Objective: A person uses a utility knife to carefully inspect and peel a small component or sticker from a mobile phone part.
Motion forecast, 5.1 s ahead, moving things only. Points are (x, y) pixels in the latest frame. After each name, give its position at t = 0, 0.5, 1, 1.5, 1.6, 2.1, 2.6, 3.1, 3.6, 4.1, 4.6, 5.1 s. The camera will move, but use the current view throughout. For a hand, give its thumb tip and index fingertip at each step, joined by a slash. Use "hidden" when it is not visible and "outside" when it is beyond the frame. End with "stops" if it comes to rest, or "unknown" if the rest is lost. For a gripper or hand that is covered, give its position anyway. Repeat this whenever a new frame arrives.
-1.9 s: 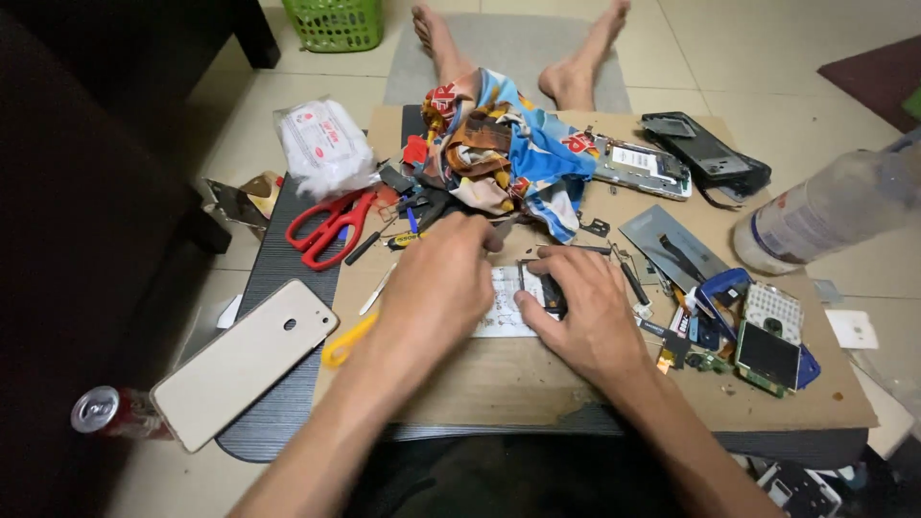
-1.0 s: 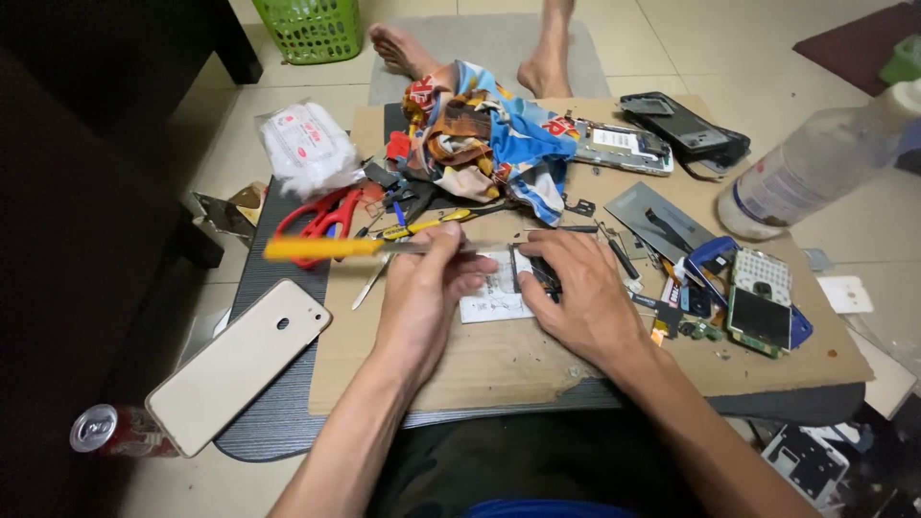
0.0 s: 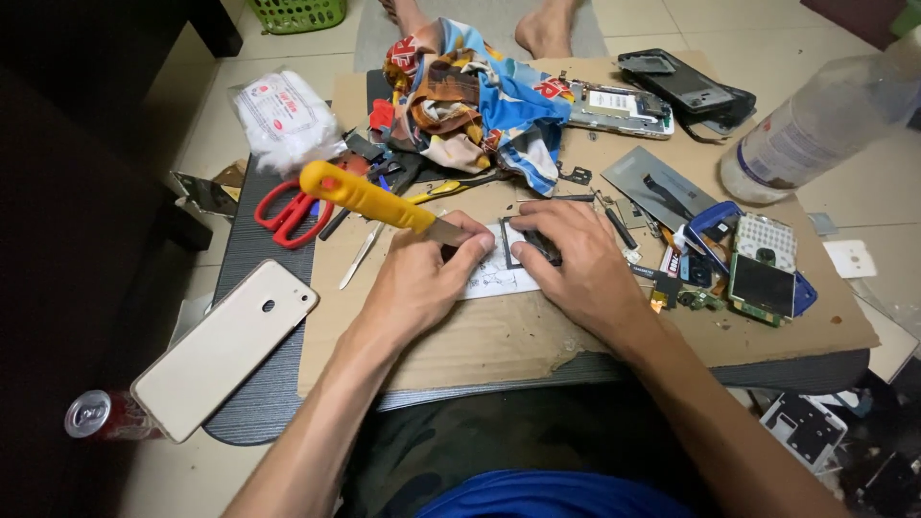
yellow-handled knife: (417, 219) (426, 208) (426, 201) (436, 195) (431, 192) (433, 192) (437, 191) (434, 192) (452, 175) (476, 217) stops
left hand: (481, 245)/(489, 244) (484, 248)/(495, 247) (484, 245)/(492, 245) (488, 244)/(493, 255) (486, 234)/(488, 250) (487, 236)/(489, 252) (488, 240)/(497, 253) (489, 240)/(493, 254) (452, 238)/(455, 261) (464, 257)/(444, 236) (391, 240)/(373, 224) (436, 227)/(441, 210)
right hand: (516, 248)/(509, 226) (516, 248)/(510, 229) (512, 248)/(504, 227) (516, 245)/(508, 227) (514, 245)/(507, 227) (516, 244)/(508, 228) (516, 246)/(510, 228) (515, 245)/(508, 225) (530, 227)/(531, 200) (524, 228)/(519, 210) (539, 228)/(518, 220) (527, 229)/(532, 215)

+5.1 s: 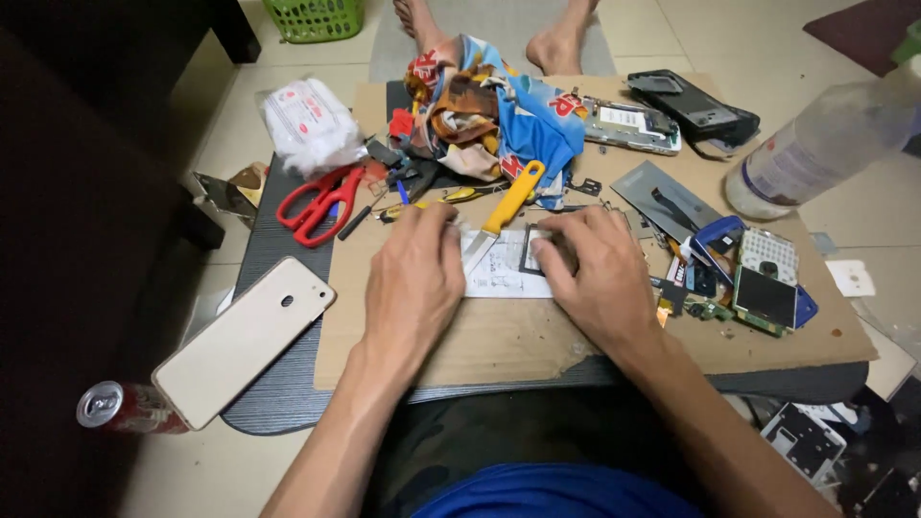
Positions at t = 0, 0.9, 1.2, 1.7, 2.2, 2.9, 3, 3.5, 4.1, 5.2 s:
yellow-handled knife: (489, 230) (455, 222) stops
thin metal tweezers: hidden hidden (491, 245) (486, 248) (486, 252) (492, 258) (490, 261) (481, 271) (424, 205) (511, 245)
left hand: (451, 233)/(455, 217) (440, 249)/(422, 224) (493, 252)/(484, 245) (491, 254)/(482, 249) (492, 257)/(488, 249) (495, 261)/(495, 255) (495, 267)/(497, 257) (496, 276)/(493, 268) (427, 220)/(420, 223) (496, 245)/(505, 250)
right hand: (537, 239)/(541, 225) (536, 250)/(537, 232) (555, 244)/(541, 233) (542, 244)/(547, 226) (524, 265)/(542, 227) (529, 263)/(530, 233) (522, 268)/(530, 232) (530, 262)/(532, 229) (548, 242)/(545, 232) (539, 255)/(544, 253)

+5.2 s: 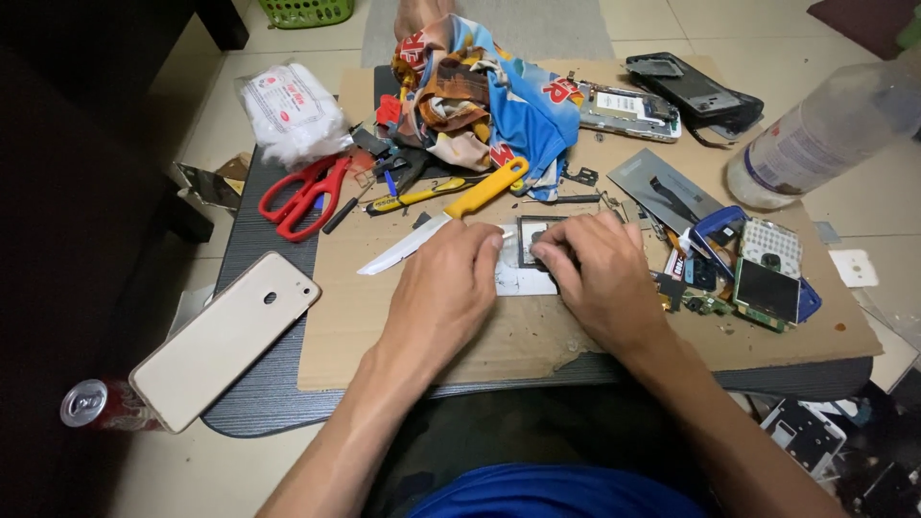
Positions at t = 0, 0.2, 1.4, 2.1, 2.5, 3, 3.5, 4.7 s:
thin metal tweezers: (504, 236) (508, 248) (513, 260) (516, 257) hidden hidden hidden (501, 252)
left hand: (489, 237)/(498, 241) (501, 248)/(504, 245) (499, 267)/(500, 270) (508, 267)/(506, 267) (499, 247)/(505, 250) (499, 263)/(504, 261) (497, 230)/(495, 228) (504, 260)/(497, 253)
right hand: (534, 246)/(540, 244) (547, 228)/(542, 230) (540, 242)/(533, 219) (543, 242)/(535, 219) (537, 243)/(533, 224) (536, 248)/(532, 226) (536, 247)/(530, 216) (531, 243)/(536, 212)

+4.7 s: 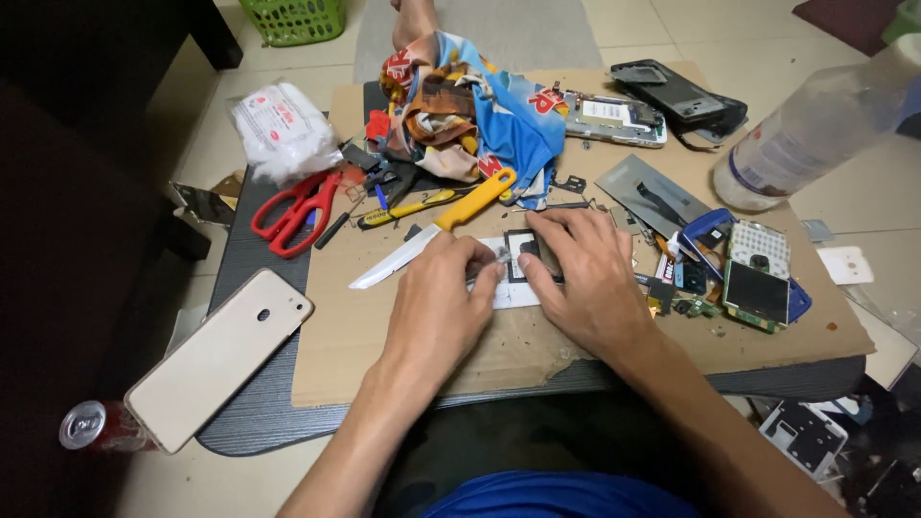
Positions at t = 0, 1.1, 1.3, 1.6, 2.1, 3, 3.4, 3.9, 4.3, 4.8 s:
thin metal tweezers: (491, 263) (489, 268) (466, 271) (473, 250) (478, 250) (473, 264) (473, 275) stops
left hand: (493, 271)/(487, 264) (501, 269)/(496, 268) (484, 259)/(483, 261) (476, 257)/(471, 255) (461, 274)/(484, 226) (501, 271)/(491, 262) (495, 276)/(489, 277) (492, 276)/(483, 277) stops
right hand: (521, 253)/(525, 221) (514, 272)/(514, 249) (513, 271)/(508, 256) (512, 271)/(508, 249) (511, 267)/(508, 260) (501, 276)/(513, 229) (505, 271)/(509, 232) stops

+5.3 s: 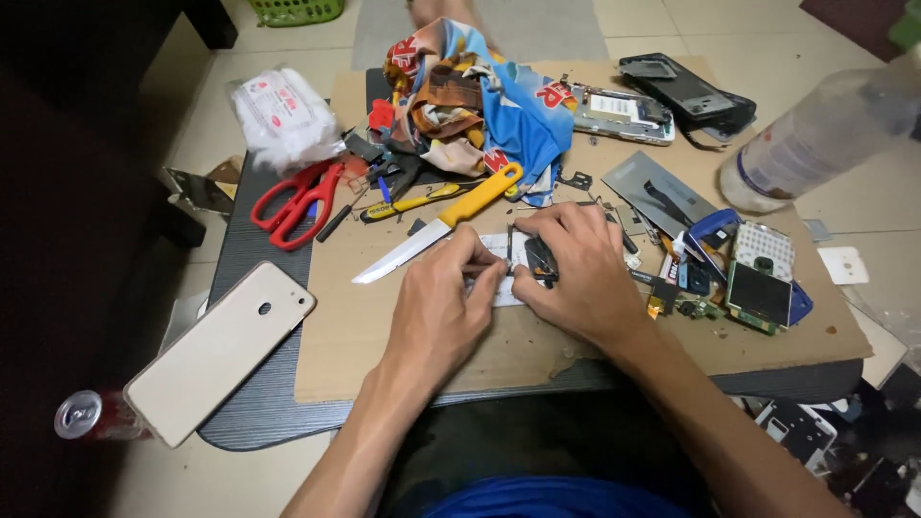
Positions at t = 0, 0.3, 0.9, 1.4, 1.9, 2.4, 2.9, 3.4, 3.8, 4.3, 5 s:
thin metal tweezers: (481, 268) (487, 275) (465, 287) (475, 279) (477, 267) (480, 279) (478, 279) (473, 267) stops
right hand: (514, 267)/(515, 221) (511, 275)/(515, 226) (499, 277)/(497, 223) (507, 278)/(507, 228) (510, 266)/(511, 222) (516, 253)/(514, 227) (519, 243)/(514, 227) stops

